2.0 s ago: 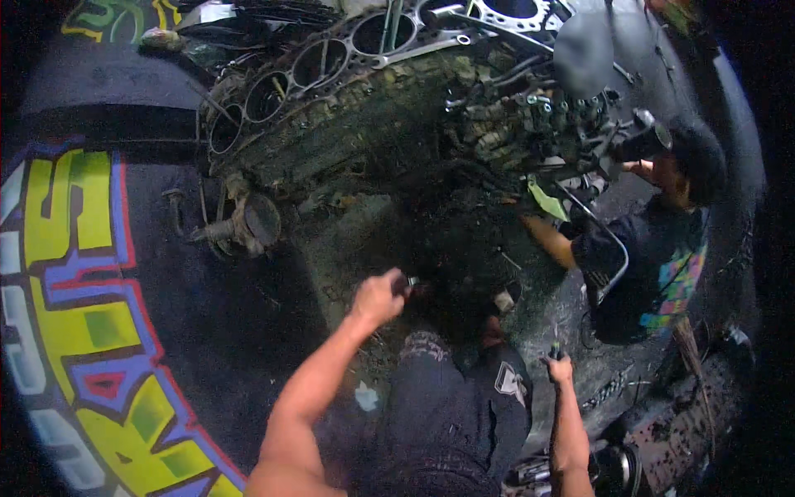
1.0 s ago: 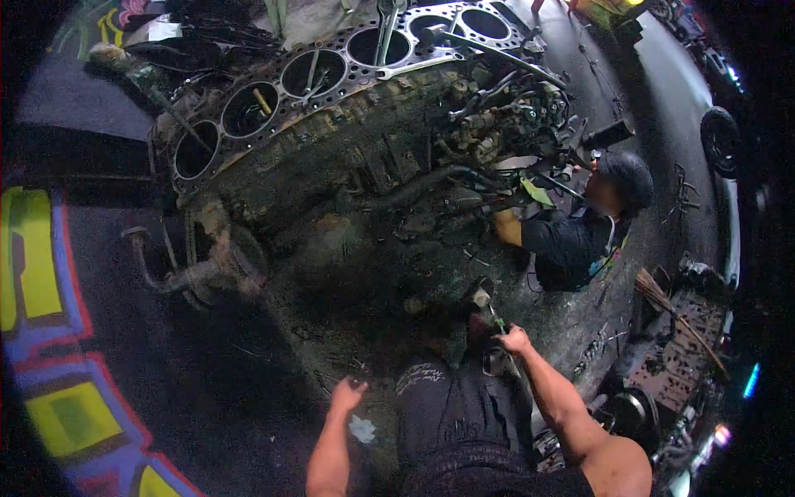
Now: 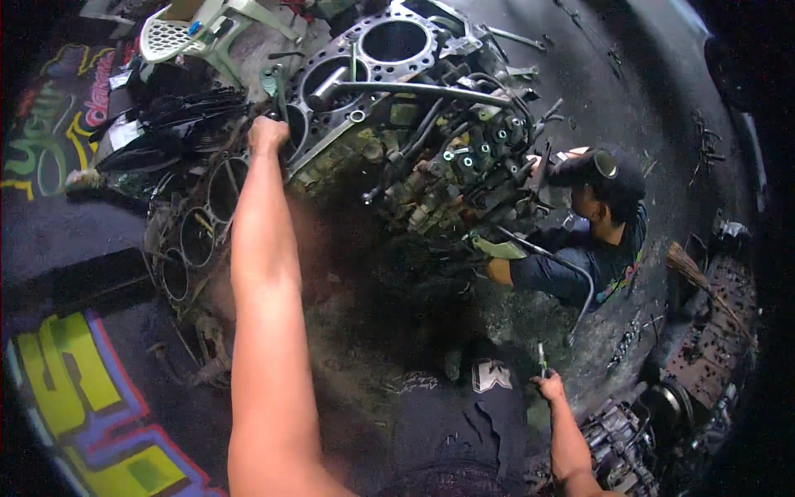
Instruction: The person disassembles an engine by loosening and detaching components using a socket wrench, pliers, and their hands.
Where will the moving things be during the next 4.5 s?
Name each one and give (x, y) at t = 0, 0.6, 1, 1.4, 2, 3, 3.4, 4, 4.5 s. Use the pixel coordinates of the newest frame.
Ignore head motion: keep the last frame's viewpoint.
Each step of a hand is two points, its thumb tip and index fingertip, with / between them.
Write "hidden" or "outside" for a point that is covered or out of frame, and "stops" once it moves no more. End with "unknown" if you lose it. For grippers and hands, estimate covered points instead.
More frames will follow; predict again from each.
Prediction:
green-handled pliers: (543, 363) (523, 358) (451, 389) hidden hidden (494, 260) stops
ratchet wrench: (276, 97) (231, 137) (337, 324) (483, 334) hidden hidden hidden (508, 273) hidden
socket extension bar: (270, 119) (220, 178) (303, 365) (462, 361) hidden hidden hidden hidden (471, 316)
left hand: (279, 120)/(269, 123) (234, 175)/(224, 174) (327, 370)/(314, 360) (455, 361)/(454, 347) (441, 343)/(443, 336) (456, 332)/(458, 326) (462, 319)/(461, 311) (490, 313)/(482, 296) (485, 304)/(480, 303)
right hand: (531, 376)/(544, 367) (518, 372)/(523, 352) (438, 397)/(436, 360) (483, 317)/(485, 312) (480, 249)/(479, 243) (468, 200)/(466, 186) (498, 169)/(503, 156) (502, 254)/(496, 242) (499, 289)/(491, 275)

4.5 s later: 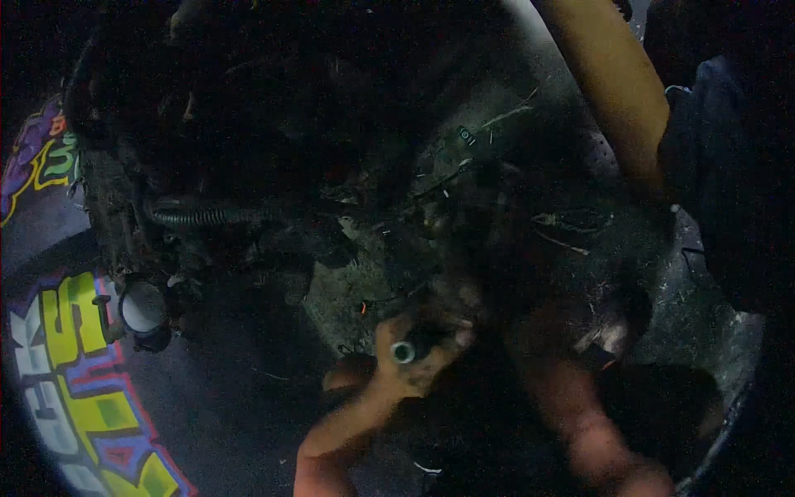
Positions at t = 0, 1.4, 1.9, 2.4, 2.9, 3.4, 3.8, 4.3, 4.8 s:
ratchet wrench: hidden (365, 325) (378, 421) (259, 289) (366, 257) (372, 267) (350, 270) (375, 260) (399, 234)
socket extension bar: (404, 352) (178, 305) (182, 297) (199, 176) (238, 150) (252, 150) (241, 152) (209, 168) (219, 157)
left hand: (462, 328)/(456, 320) (129, 272)/(145, 291) (126, 241)/(147, 236) (186, 181)/(230, 169) (416, 165)/(417, 139) (413, 156)/(414, 128) (339, 163)/(357, 132) (397, 239)/(400, 208) (465, 221)/(464, 196)
right hand: (408, 303)/(385, 231) (428, 291)/(397, 239) (290, 401)/(253, 354) (226, 293)/(222, 265) (265, 277)/(261, 251) (252, 267)/(259, 262) (254, 267)/(253, 254) (241, 283)/(231, 249) (265, 276)/(244, 241)

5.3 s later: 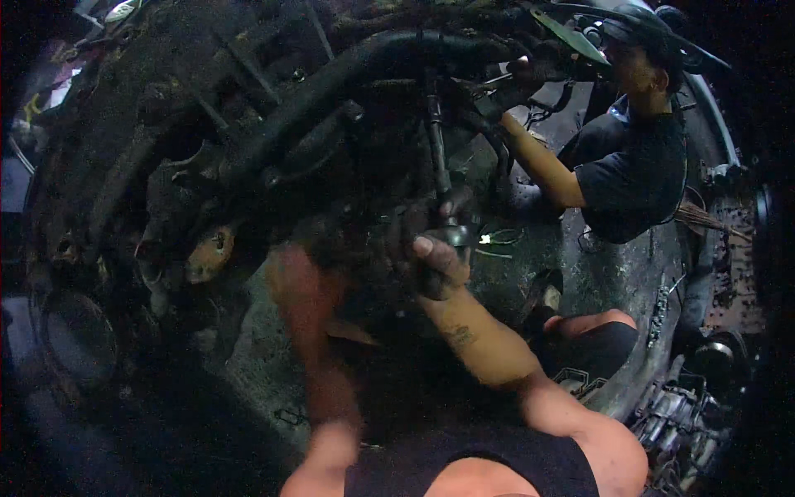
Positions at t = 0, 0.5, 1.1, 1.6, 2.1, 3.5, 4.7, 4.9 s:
ratchet wrench: (445, 236) (456, 247) (434, 250) (459, 284) (471, 300) hidden hidden hidden
socket extension bar: (436, 139) (443, 142) (438, 152) (374, 149) (377, 131) (382, 145) (362, 140) (371, 140)
left hand: (359, 246)/(349, 226) (414, 275)/(411, 261) (408, 174)/(393, 174) (356, 131)/(356, 135) (359, 143)/(353, 150) (373, 170)/(381, 191) (324, 195)/(312, 211) (360, 195)/(383, 209)
right hand: (414, 245)/(437, 204) (401, 248)/(424, 206) (417, 265)/(415, 219) (401, 302)/(392, 294) (411, 282)/(408, 277) (407, 141)/(383, 143) (381, 173)/(356, 178) (362, 174)/(334, 169)

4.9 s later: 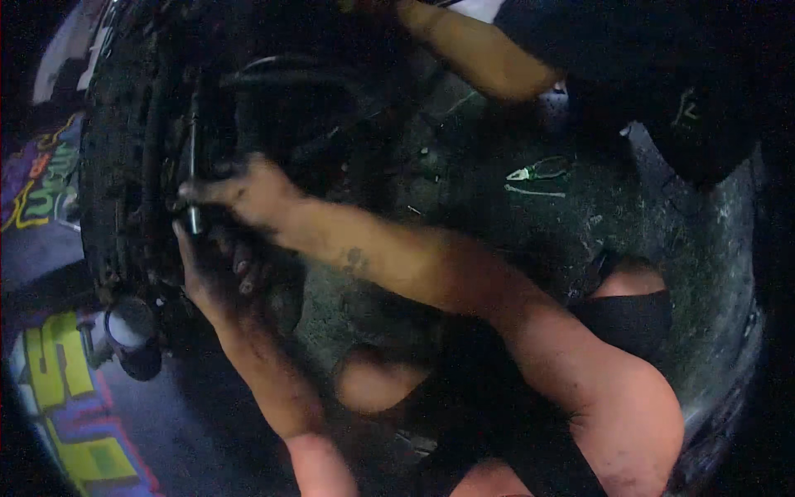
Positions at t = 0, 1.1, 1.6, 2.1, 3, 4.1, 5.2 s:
socket extension bar: (195, 155) (174, 172) (173, 173) (186, 169) (192, 168) (209, 164) (201, 158)
left hand: (179, 218)/(218, 213) (166, 242)/(184, 228) (161, 237)/(180, 229) (180, 233)/(196, 251) (175, 234)/(181, 218) (179, 222)/(221, 211) (187, 218)/(223, 222)
right hand: (189, 193)/(209, 181) (245, 27)/(292, 18) (192, 160)/(221, 137) (173, 215)/(202, 187) (183, 206)/(215, 188) (210, 188)/(202, 192) (206, 196)/(199, 202)

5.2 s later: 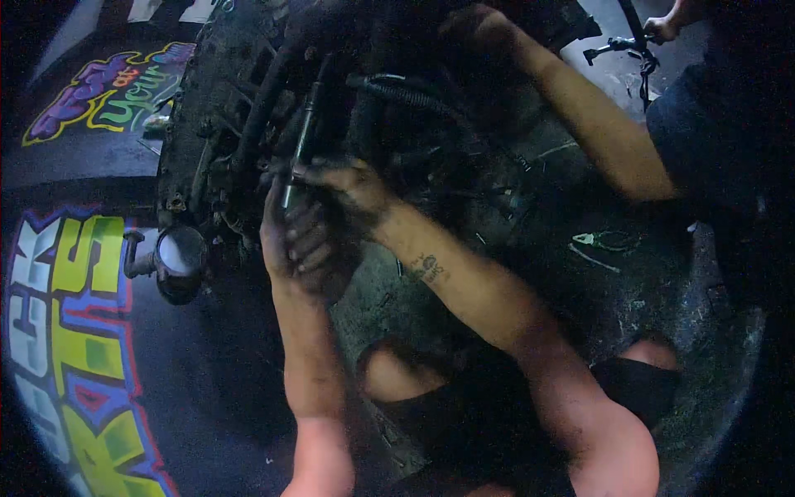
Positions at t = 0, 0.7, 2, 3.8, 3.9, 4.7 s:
socket extension bar: (304, 134) (312, 126) (311, 129) (351, 213) (353, 216) (393, 354)
left hand: (277, 181)/(309, 196) (276, 185)/(309, 196) (266, 191)/(297, 215) (327, 181)/(333, 168) (330, 191)/(334, 176) (393, 362)/(393, 336)
right hand: (300, 169)/(291, 170) (298, 169)/(307, 165) (287, 170)/(298, 171) (378, 267)/(381, 242) (382, 266)/(386, 242) (501, 29)/(476, 2)

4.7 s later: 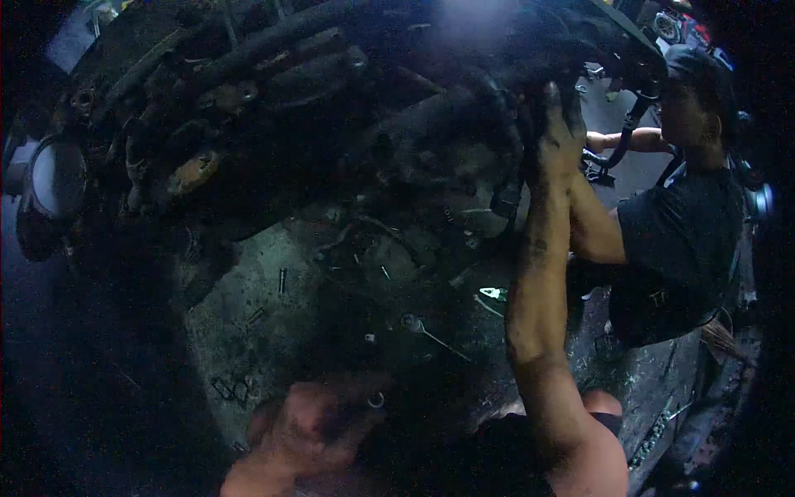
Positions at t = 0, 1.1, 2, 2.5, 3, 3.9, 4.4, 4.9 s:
socket extension bar: (374, 400) (308, 363) (321, 345) (342, 340) (327, 357) (309, 372) (348, 373) (352, 361)
left hand: (372, 410)/(375, 378) (321, 366)/(304, 351) (334, 371)/(299, 333) (352, 341)/(324, 326) (345, 367)/(283, 333) (325, 379)/(302, 353) (346, 372)/(317, 352) (365, 368)/(350, 341)
right hand: (534, 106)/(540, 78) (403, 101)/(414, 85) (390, 110)/(407, 105) (382, 103)/(401, 95) (404, 108)/(415, 107) (415, 127)/(432, 117) (411, 104)/(426, 96) (348, 80)/(377, 61)

